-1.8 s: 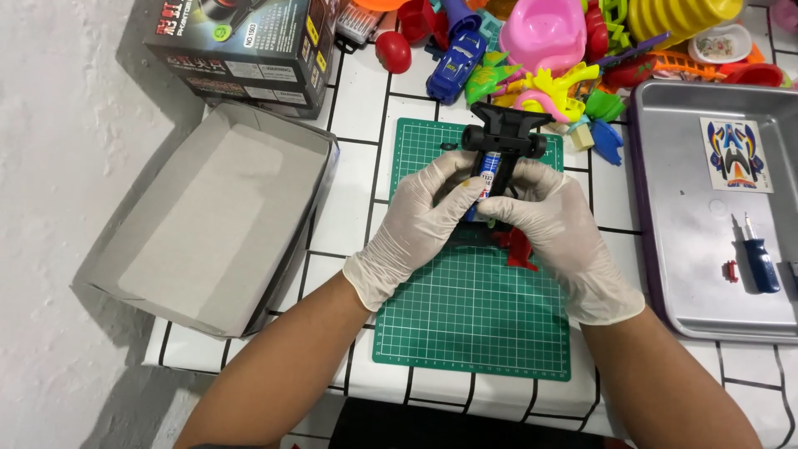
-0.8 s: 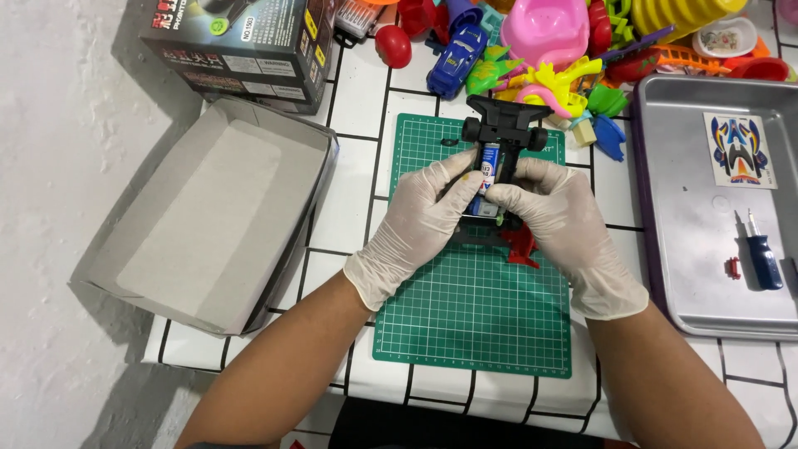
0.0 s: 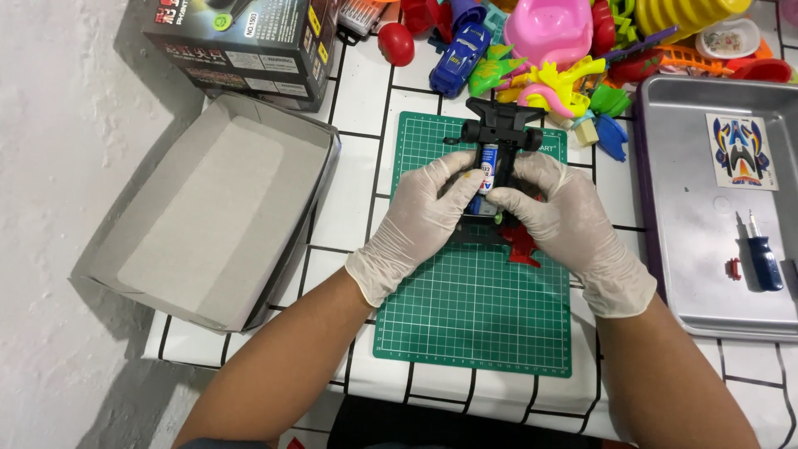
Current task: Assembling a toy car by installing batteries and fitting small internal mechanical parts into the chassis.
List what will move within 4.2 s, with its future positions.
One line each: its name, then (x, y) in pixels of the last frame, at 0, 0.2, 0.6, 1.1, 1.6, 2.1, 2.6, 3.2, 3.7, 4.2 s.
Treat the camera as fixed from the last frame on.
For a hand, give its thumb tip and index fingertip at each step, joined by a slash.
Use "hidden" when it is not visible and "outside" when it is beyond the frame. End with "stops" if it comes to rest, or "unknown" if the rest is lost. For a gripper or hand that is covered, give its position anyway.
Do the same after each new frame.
blue and white AA battery: outside outside outside outside outside outside outside (697, 235) (574, 188) (520, 196)
left hand: (484, 171)/(490, 156) (483, 168)/(487, 152) (481, 167)/(486, 149) (482, 171)/(489, 154) (488, 169)/(493, 154) (499, 181)/(502, 156) (483, 178)/(487, 156) (490, 189)/(494, 170) (483, 180)/(484, 158) (489, 179)/(482, 166)
right hand: (487, 193)/(492, 166) (487, 191)/(493, 162) (482, 187)/(488, 167) (483, 183)/(489, 175) (482, 180)/(481, 174) (477, 181)/(479, 167) (615, 196)/(607, 182) (789, 278)/(782, 271) (569, 186)/(571, 142) (513, 192)/(501, 149)

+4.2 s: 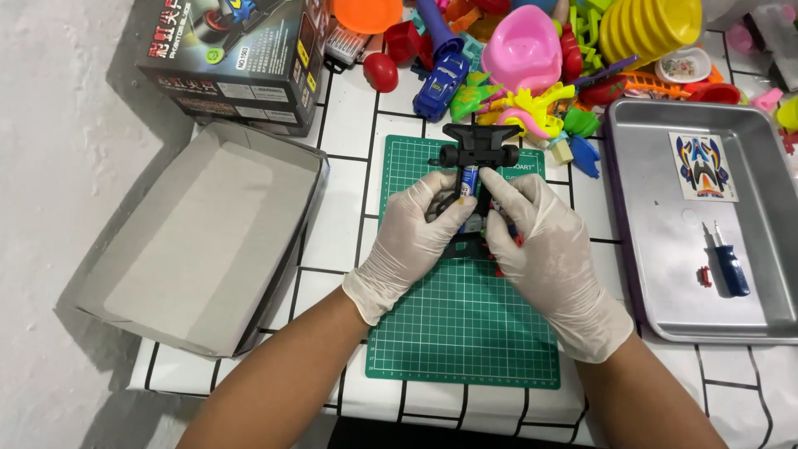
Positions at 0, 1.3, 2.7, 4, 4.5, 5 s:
black toy car chassis: (475, 187) (486, 191) (487, 212) (485, 214) (468, 197) (475, 202)
blue and white AA battery: (469, 183) (477, 191) (478, 214) (478, 214) (462, 191) (471, 198)
blue and white AA battery: (505, 217) (502, 195) (493, 217) (493, 217) (478, 194) (485, 199)
left hand: (475, 200)/(468, 188) (493, 205)/(486, 194) (499, 226)/(492, 199) (500, 231)/(480, 175) (477, 193)/(463, 164) (483, 200)/(478, 177)
right hand: (498, 211)/(485, 172) (492, 195)/(518, 179) (499, 191)/(508, 160) (491, 185)/(500, 164) (477, 204)/(488, 176) (481, 203)/(488, 180)

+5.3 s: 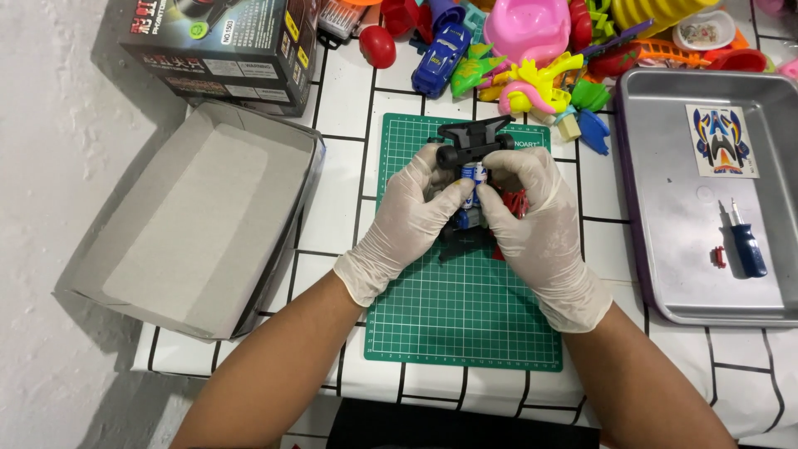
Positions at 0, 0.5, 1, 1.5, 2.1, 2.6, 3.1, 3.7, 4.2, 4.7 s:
black toy car chassis: (471, 183) (468, 183) (481, 188) (476, 198) (475, 200) (477, 201) (477, 202) (476, 202) (479, 201) (484, 201)
blue and white AA battery: (468, 178) (465, 177) (473, 185) (470, 193) (470, 195) (469, 197) (469, 198) (469, 199) (471, 197) (476, 199)
blue and white AA battery: (480, 178) (478, 177) (488, 190) (484, 196) (483, 197) (483, 201) (483, 204) (484, 204) (486, 201) (491, 202)
left hand: (477, 179)/(475, 160) (482, 180)/(474, 155) (483, 189)/(479, 146) (495, 205)/(452, 109) (498, 205)/(454, 105) (495, 205)/(457, 111) (494, 205)/(454, 115) (493, 204)/(454, 114) (497, 202)/(455, 107) (500, 210)/(461, 116)
right hand: (479, 183)/(485, 159) (477, 183)/(486, 156) (530, 157)/(567, 116) (486, 172)/(505, 135) (486, 181)/(500, 161) (482, 178)/(499, 156) (483, 177)/(499, 157) (486, 177)/(502, 158) (484, 171)/(490, 151) (498, 166)/(494, 150)

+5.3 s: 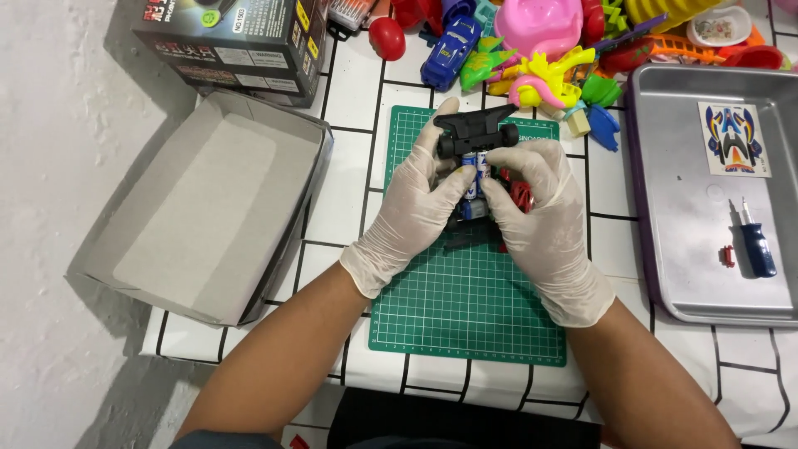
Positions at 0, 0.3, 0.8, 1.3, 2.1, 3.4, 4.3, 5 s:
black toy car chassis: (475, 176) (474, 175) (478, 177) (480, 180) (478, 187) (456, 166) (453, 194) (454, 193)
blue and white AA battery: (469, 172) (468, 171) (470, 178) (474, 178) (480, 186) hidden hidden outside
blue and white AA battery: (481, 172) (482, 170) (486, 174) (526, 180) (528, 201) hidden hidden (781, 278)
left hand: (480, 169)/(459, 100) (478, 168)/(460, 100) (471, 174)/(475, 117) (473, 170)/(471, 125) (478, 172)/(476, 111) (440, 143)/(449, 105) (446, 179)/(421, 116) (443, 178)/(424, 120)
right hand: (481, 176)/(488, 152) (478, 179)/(489, 150) (482, 181)/(494, 154) (524, 174)/(522, 150) (462, 192)/(477, 178) outside (782, 214)/outside (507, 258)/(515, 188)

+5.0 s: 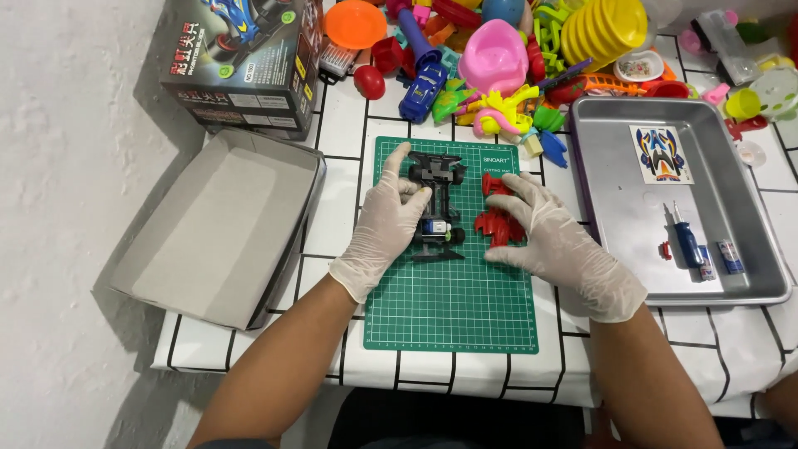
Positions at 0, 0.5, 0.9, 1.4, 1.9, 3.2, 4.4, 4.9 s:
small black plastic clip: hidden (460, 170) (491, 146) (500, 142) (482, 147) (449, 192) (443, 195) (442, 195)
red toy car body shell: (500, 215) (500, 215) (500, 215) (500, 215) (500, 215) (500, 215) (516, 183) (515, 181)
left hand: (425, 193)/(407, 146) (416, 186)/(396, 143) (430, 194)/(412, 145) (427, 204)/(419, 158) (427, 209)/(423, 166) (431, 216)/(441, 174) (434, 220)/(437, 203) (434, 219)/(434, 206)
right hand: (484, 259)/(486, 200) (464, 178)/(459, 168) (490, 155)/(489, 143) (518, 143)/(515, 132) (494, 164)/(492, 146) (456, 206)/(453, 194) (453, 209)/(447, 202) (453, 212)/(445, 207)

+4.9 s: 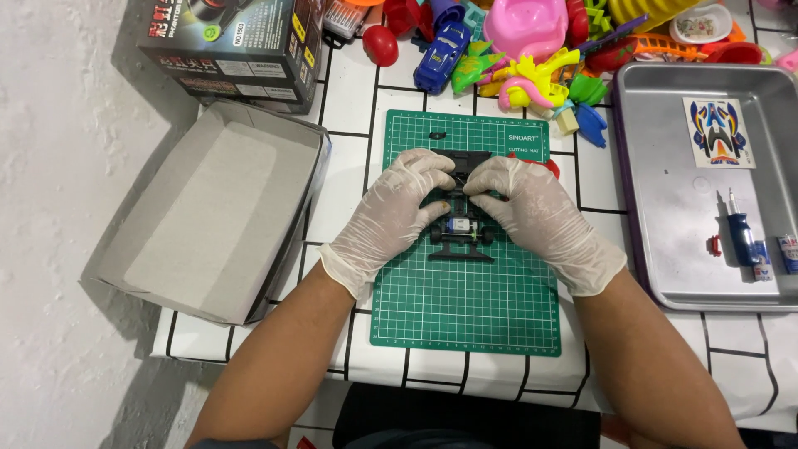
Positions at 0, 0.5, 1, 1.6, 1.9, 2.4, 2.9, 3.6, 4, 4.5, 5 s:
left hand: (449, 208)/(449, 193) (450, 207)/(453, 193) (452, 206)/(455, 193) (451, 206)/(455, 192) (450, 207)/(453, 193) (449, 209)/(451, 190) (449, 208)/(453, 188) (448, 196)/(457, 170) (410, 154)/(416, 134) (422, 172)/(427, 147) (427, 229)/(430, 148)
right hand: (470, 201)/(461, 195) (476, 199)/(466, 191) (480, 196)/(471, 191) (482, 196)/(473, 192) (476, 200)/(468, 188) (466, 198)/(465, 189) (467, 200)/(467, 193) (469, 198)/(465, 187) (465, 198)/(463, 194) (465, 188)/(461, 177) (504, 155)/(493, 146)

